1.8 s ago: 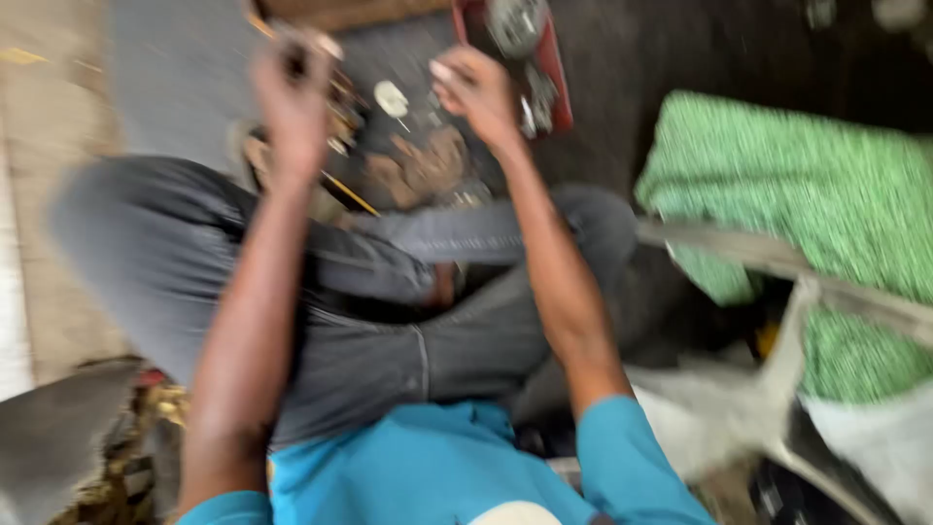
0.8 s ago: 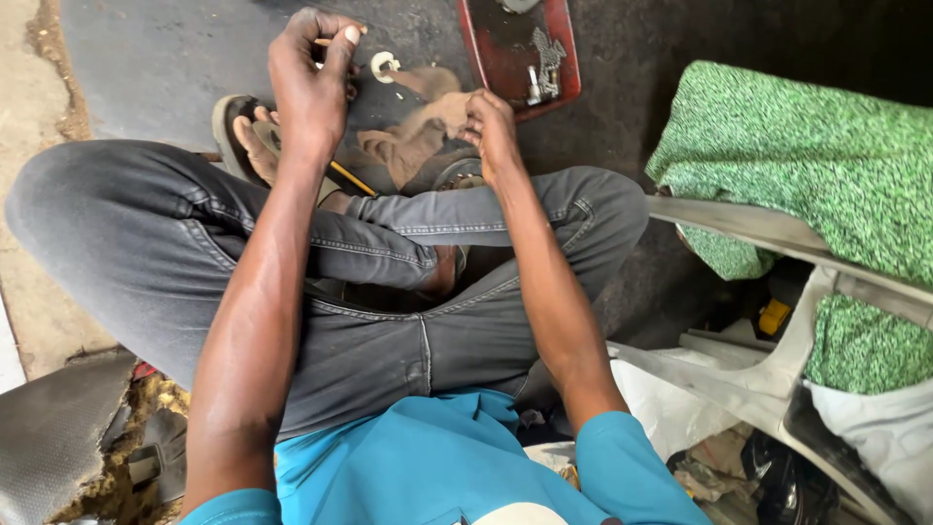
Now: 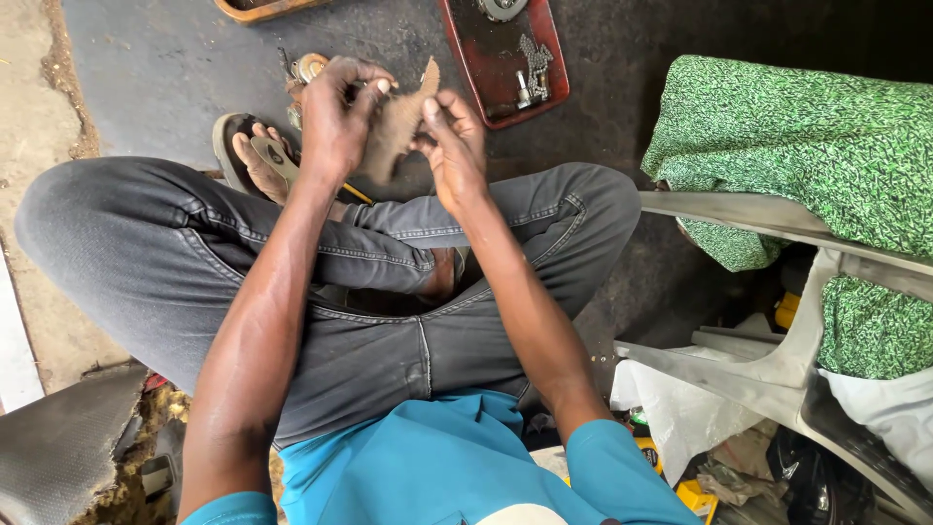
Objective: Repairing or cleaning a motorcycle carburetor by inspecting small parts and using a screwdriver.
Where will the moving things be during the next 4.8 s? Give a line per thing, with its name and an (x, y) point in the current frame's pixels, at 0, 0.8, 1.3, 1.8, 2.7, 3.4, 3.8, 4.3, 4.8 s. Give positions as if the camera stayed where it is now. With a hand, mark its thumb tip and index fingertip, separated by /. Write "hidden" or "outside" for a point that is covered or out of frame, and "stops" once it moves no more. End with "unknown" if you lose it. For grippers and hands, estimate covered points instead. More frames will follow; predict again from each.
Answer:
brown cloth rag: (397, 124) (398, 140) (397, 138) (395, 121) (387, 142) (399, 121) (413, 108) (399, 139) (400, 136)
left hand: (382, 84)/(382, 81) (402, 98)/(392, 101) (401, 97)/(392, 103) (384, 84)/(377, 91) (386, 96)/(385, 89) (386, 110)/(383, 102) (399, 116)/(404, 100) (386, 101)/(382, 91) (390, 103)/(385, 87)
right hand: (429, 104)/(429, 109) (413, 111)/(416, 97) (415, 102)/(415, 100) (404, 109)/(403, 96) (409, 112)/(406, 86) (407, 109)/(396, 94) (431, 96)/(415, 84) (407, 104)/(396, 99) (411, 105)/(398, 91)

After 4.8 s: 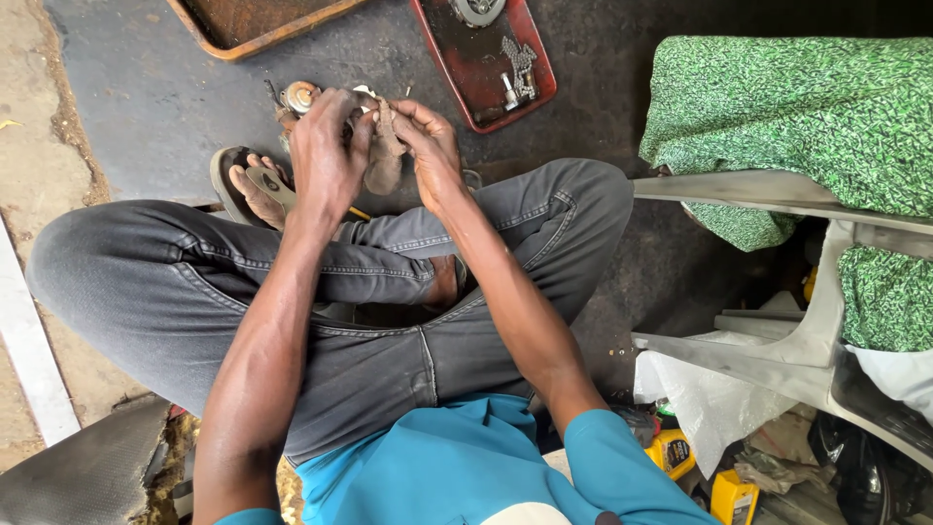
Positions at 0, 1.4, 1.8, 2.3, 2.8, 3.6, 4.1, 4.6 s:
brown cloth rag: (385, 149) (390, 153) (384, 155) (380, 161) (384, 136) (375, 116) (376, 124) (381, 143)
left hand: (370, 118)/(363, 104) (366, 117)/(365, 105) (365, 117)/(356, 116) (366, 113)/(360, 126) (355, 102)/(351, 106) (361, 106)/(360, 98) (363, 110)/(360, 101) (372, 112)/(376, 104)
right hand: (393, 118)/(380, 107) (387, 117)/(379, 120) (381, 116)/(376, 103) (377, 126)/(376, 112) (423, 103)/(426, 86) (390, 108)/(382, 98) (388, 113)/(388, 90) (389, 118)/(388, 99)

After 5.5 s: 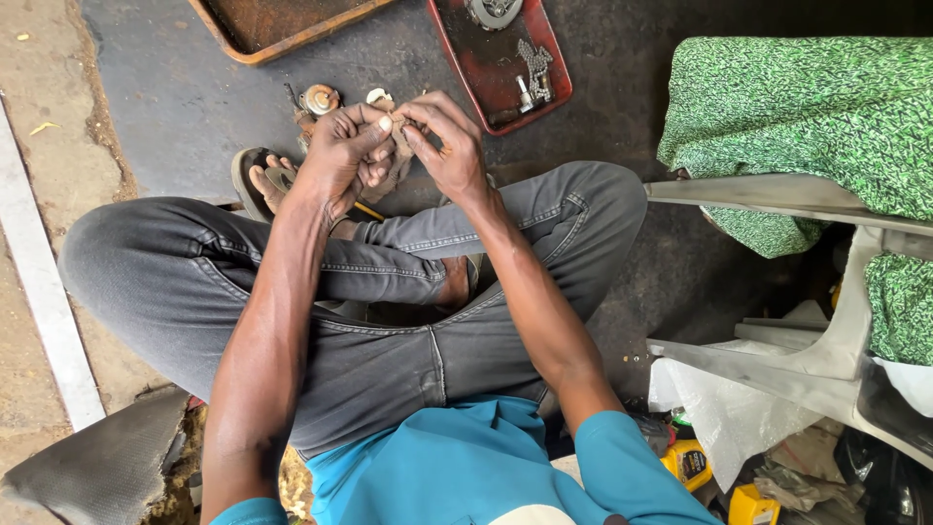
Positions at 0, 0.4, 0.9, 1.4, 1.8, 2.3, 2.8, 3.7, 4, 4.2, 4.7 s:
brown cloth rag: (392, 155) (386, 155) (384, 134) (384, 119) (384, 126) (382, 143) (405, 151) (419, 117) (413, 125) (413, 129) (413, 134)
small metal needle pin: hidden hidden (379, 102) (362, 59) (358, 42) (350, 34) (376, 10) (401, 76) (413, 87) (412, 89) hidden
left hand: (388, 118)/(391, 128) (381, 113)/(383, 121) (369, 100)/(373, 107) (333, 53)/(330, 53) (339, 39)/(332, 44) (328, 30)/(320, 33) (352, 7)/(339, 1) (388, 80)/(384, 77) (401, 90)/(400, 82) (402, 95)/(404, 85) (403, 101)/(404, 94)
right hand: (404, 129)/(400, 107) (398, 123)/(401, 106) (407, 116)/(403, 96) (410, 125)/(411, 90) (430, 90)/(387, 93) (410, 114)/(400, 113) (420, 121)/(398, 103) (433, 92)/(417, 78) (421, 97)/(411, 80) (424, 94)/(414, 83) (414, 101)/(403, 93)

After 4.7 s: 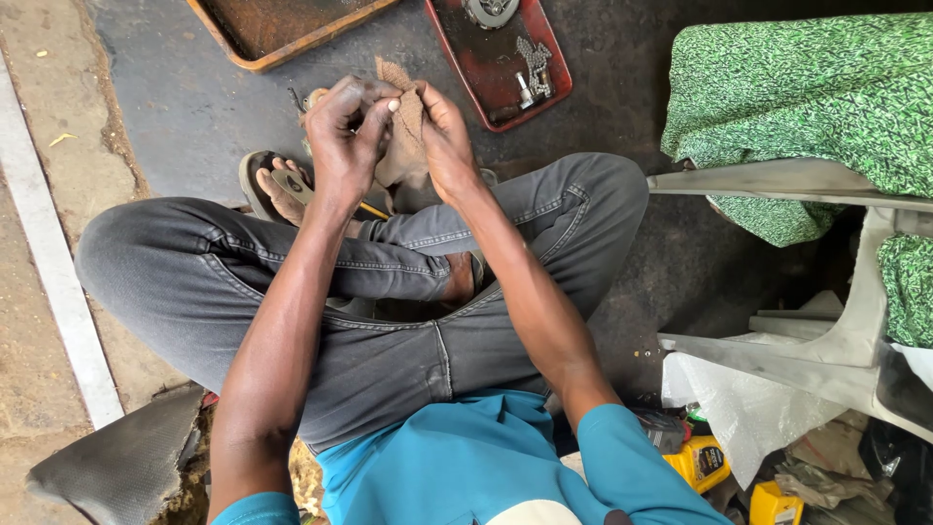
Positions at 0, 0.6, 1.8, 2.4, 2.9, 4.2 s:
brown cloth rag: (407, 134) (399, 148) (407, 160) (415, 152) (410, 173) (389, 173)
small metal needle pin: hidden hidden hidden (398, 105) (394, 123) (409, 100)
left hand: (393, 101)/(394, 95) (384, 97)/(378, 107) (398, 110)/(398, 119) (388, 109)/(391, 110) (396, 127)/(396, 123) (362, 104)/(365, 88)
right hand: (406, 103)/(395, 96) (403, 124)/(389, 96) (414, 127)/(412, 110) (441, 107)/(435, 97) (406, 109)/(414, 124) (403, 100)/(390, 85)

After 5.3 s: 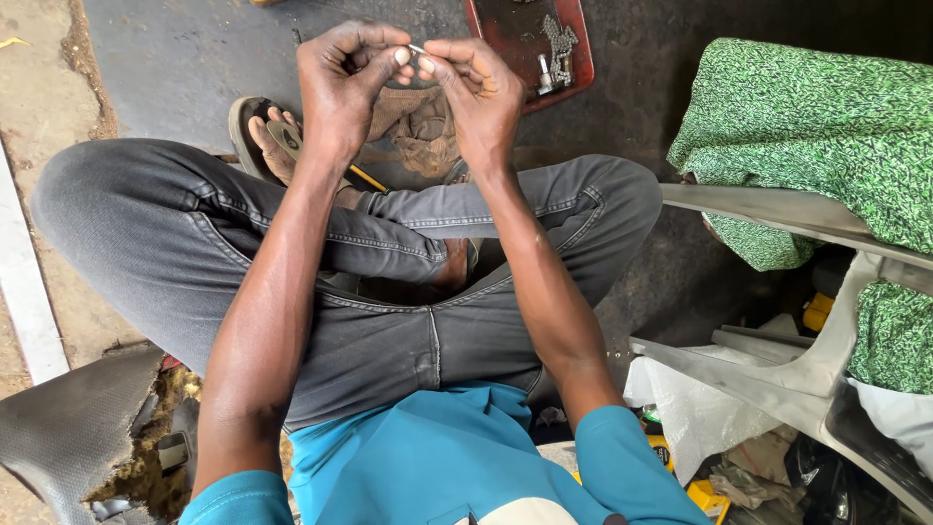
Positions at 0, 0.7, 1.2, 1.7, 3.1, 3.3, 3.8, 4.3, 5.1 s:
small metal needle pin: (417, 50) (416, 54) (419, 57) (445, 37) (457, 60) (450, 55) (384, 80) (367, 73) (358, 60)
rusty carburetor body: (344, 75) (344, 75) (344, 75) (344, 75) (379, 60) (376, 31) hidden hidden hidden
right hand: (430, 62)/(431, 44) (424, 68)/(431, 48) (430, 69)/(433, 49) (454, 53)/(458, 42) (472, 73)/(472, 64) (466, 66)/(466, 51) (403, 90)/(406, 67) (389, 87)/(385, 66) (385, 70)/(371, 50)

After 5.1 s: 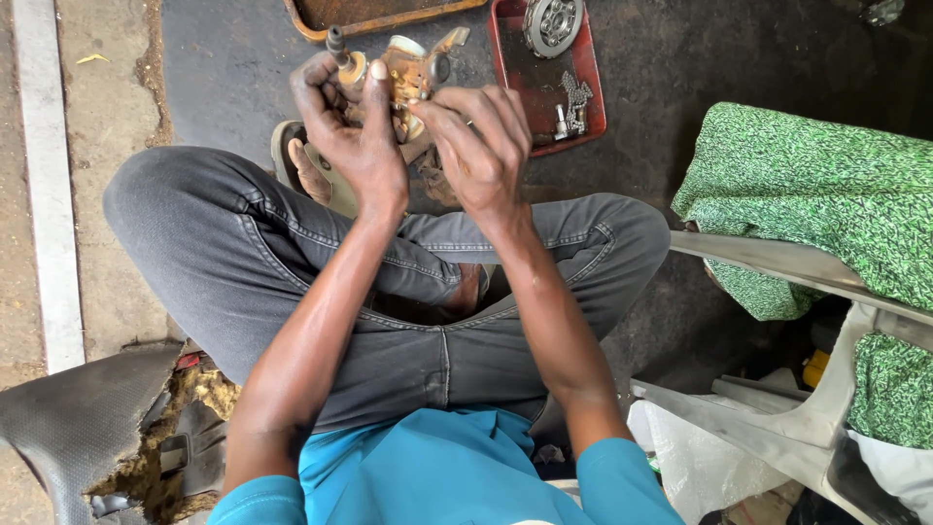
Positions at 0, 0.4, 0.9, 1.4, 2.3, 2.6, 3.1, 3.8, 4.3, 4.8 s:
rusty carburetor body: (398, 88) (389, 82) (386, 92) (382, 102) (394, 117) (394, 124) (394, 129) (380, 87) (368, 76) (382, 80)
left hand: (373, 69)/(343, 64) (371, 65)/(343, 63) (373, 70)/(351, 70) (373, 70)/(357, 71) (373, 74)/(358, 78) (359, 73)/(348, 82) (361, 74)/(351, 81) (366, 63)/(390, 50) (372, 55)/(381, 45) (389, 53)/(386, 37)
right hand: (427, 114)/(419, 97) (412, 107)/(407, 94) (414, 112)/(406, 103) (414, 112)/(403, 105) (416, 121)/(399, 102) (419, 122)/(400, 103) (414, 115)/(406, 105) (427, 166)/(429, 148) (414, 170)/(426, 175) (404, 153)/(405, 116)

